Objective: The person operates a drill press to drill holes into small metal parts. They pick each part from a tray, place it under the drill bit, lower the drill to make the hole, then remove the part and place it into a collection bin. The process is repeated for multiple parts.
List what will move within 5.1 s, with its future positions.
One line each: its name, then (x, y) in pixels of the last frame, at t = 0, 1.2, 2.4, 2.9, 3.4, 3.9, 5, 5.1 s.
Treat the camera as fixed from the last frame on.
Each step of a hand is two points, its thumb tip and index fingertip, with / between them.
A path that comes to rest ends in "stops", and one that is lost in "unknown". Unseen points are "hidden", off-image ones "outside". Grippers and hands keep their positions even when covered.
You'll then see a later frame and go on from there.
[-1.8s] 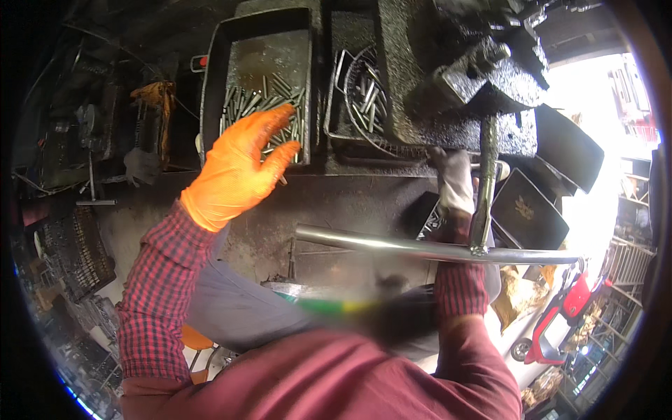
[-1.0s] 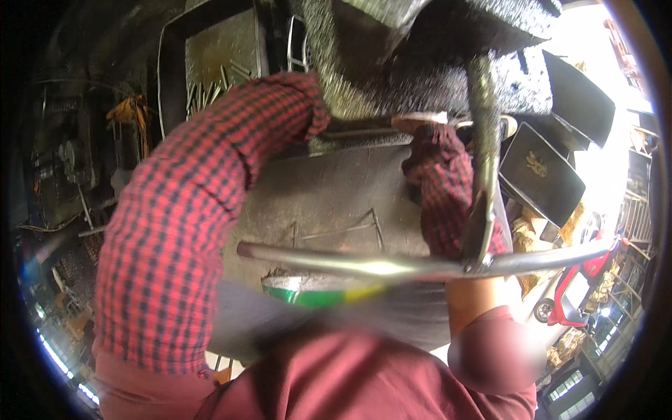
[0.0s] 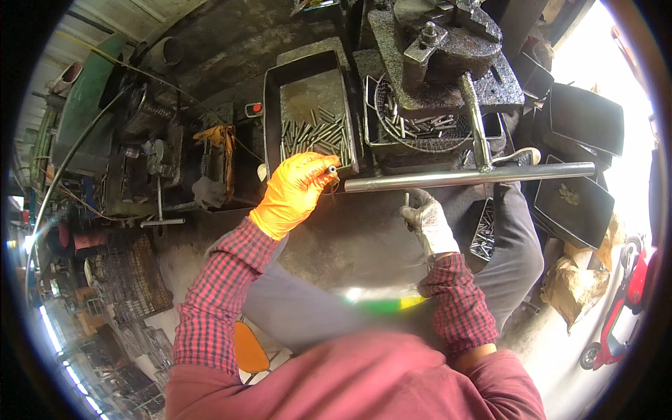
steel T-shaped chuck wrench: (484, 175) (484, 175) (484, 175) (484, 175) (484, 175) (484, 175) (478, 152) (471, 176)
small steel pin: (332, 171) (337, 232) (350, 249) (327, 234) (347, 223) hidden hidden hidden
small steel pin: (406, 199) (359, 244) (356, 247) (326, 241) (346, 229) hidden hidden hidden
left hand: (333, 176)/(336, 160) (329, 235)/(338, 219) (354, 256)/(354, 245) (311, 230)/(321, 228) (336, 218)/(344, 218) (420, 192)/(416, 187) (442, 14)/(435, 2) (444, 13)/(439, 7)
right hand: (401, 210)/(405, 192) (361, 259)/(351, 232) (358, 262)/(358, 222) (391, 227)/(395, 203) (415, 212)/(420, 191) (555, 219)/(536, 192) (405, 202)/(454, 116) (357, 220)/(386, 136)

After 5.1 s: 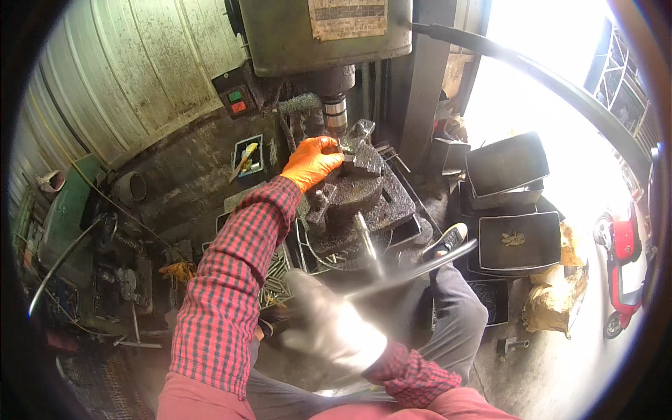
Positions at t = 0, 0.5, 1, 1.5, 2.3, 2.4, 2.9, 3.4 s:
small steel pin: (345, 156) (335, 147) (309, 147) (341, 148) stops
left hand: (340, 158)/(337, 152) (333, 145)/(334, 144) (312, 148)/(312, 137) (335, 151)/(338, 145) (344, 156)/(346, 151) (344, 155)/(346, 150) (346, 156)/(343, 150) (239, 177)/(230, 167)
right hand: (297, 335)/(303, 278) (339, 330)/(326, 301) (412, 331)/(410, 307) (382, 354)/(374, 322) (377, 284)/(396, 234) (355, 273)/(384, 238) (407, 261)/(424, 216) (435, 236)/(447, 249)

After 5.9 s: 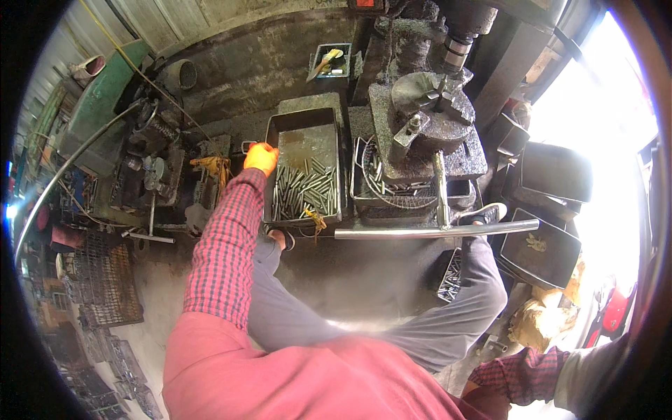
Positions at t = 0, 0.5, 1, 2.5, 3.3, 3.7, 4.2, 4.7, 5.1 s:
long drill press feed lever: hidden hidden hidden (616, 208) (632, 198) (634, 197) (639, 194) (646, 191) (650, 178)
small steel pin: hidden hidden hidden (295, 159) (299, 157) (301, 156) (302, 157) (313, 155) (356, 181)
left hand: (278, 150)/(273, 152) (299, 205)/(297, 199) (287, 185)/(281, 179) (292, 151)/(298, 152) (298, 152)/(304, 152) (302, 154)/(306, 153) (303, 156)/(307, 154) (321, 164)/(326, 165) (356, 191)/(357, 190)

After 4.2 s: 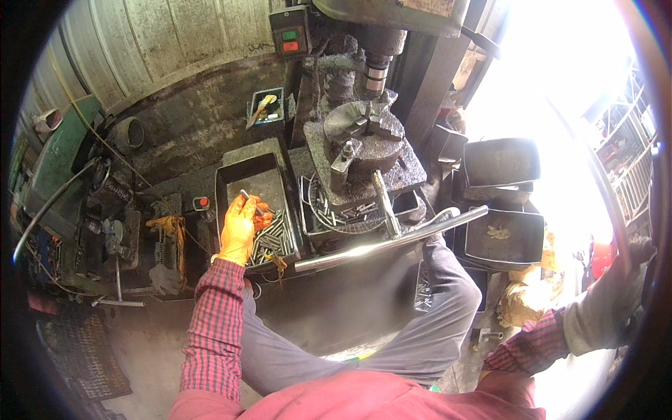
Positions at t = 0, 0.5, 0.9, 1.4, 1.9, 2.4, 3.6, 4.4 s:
steel T-shaped chuck wrench: (398, 240) (398, 240) (398, 240) (398, 240) (399, 234) (389, 237) (382, 249) (387, 243)
long drill press feed lever: (581, 145) (586, 138) (588, 126) (608, 157) stops
small steel pin: (252, 203) (262, 199) (306, 216) (320, 231) (337, 236) (202, 241) (359, 116) (362, 115)
left hand: (252, 201)/(256, 199) (270, 206)/(275, 206) (307, 225)/(308, 225) (325, 235)/(325, 232) (340, 239)/(338, 237) (209, 238)/(206, 227) (364, 121)/(361, 120) (366, 121)/(364, 118)
right hand: (640, 251)/(636, 277) (643, 245)/(643, 264) (641, 237)/(645, 247) (509, 192)/(496, 188) (441, 170)/(422, 152) (436, 226)/(433, 217) (338, 261)/(331, 251) (427, 234)/(445, 191)

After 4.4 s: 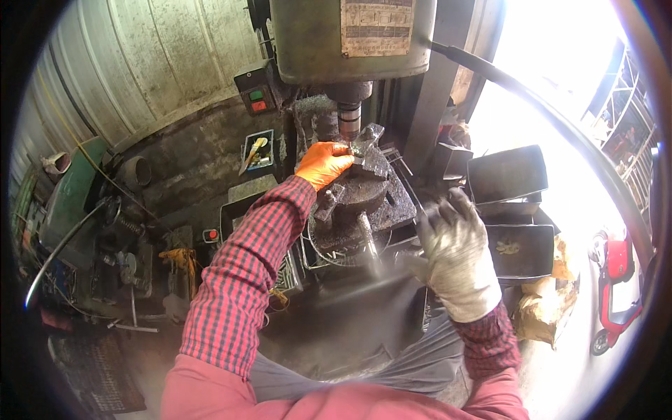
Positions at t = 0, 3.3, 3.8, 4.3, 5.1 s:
long drill press feed lever: (562, 123) hidden hidden (541, 189) (543, 184)
left hand: (353, 160)/(351, 155) (274, 252)/(261, 235) stops

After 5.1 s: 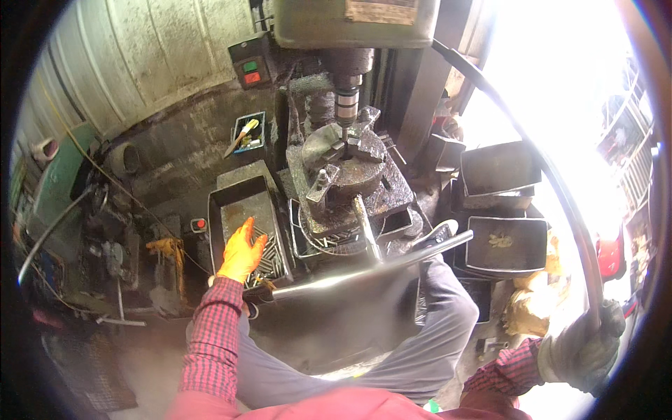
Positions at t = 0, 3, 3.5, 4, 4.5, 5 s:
long drill press feed lever: (546, 168) (582, 116) (597, 132) stops

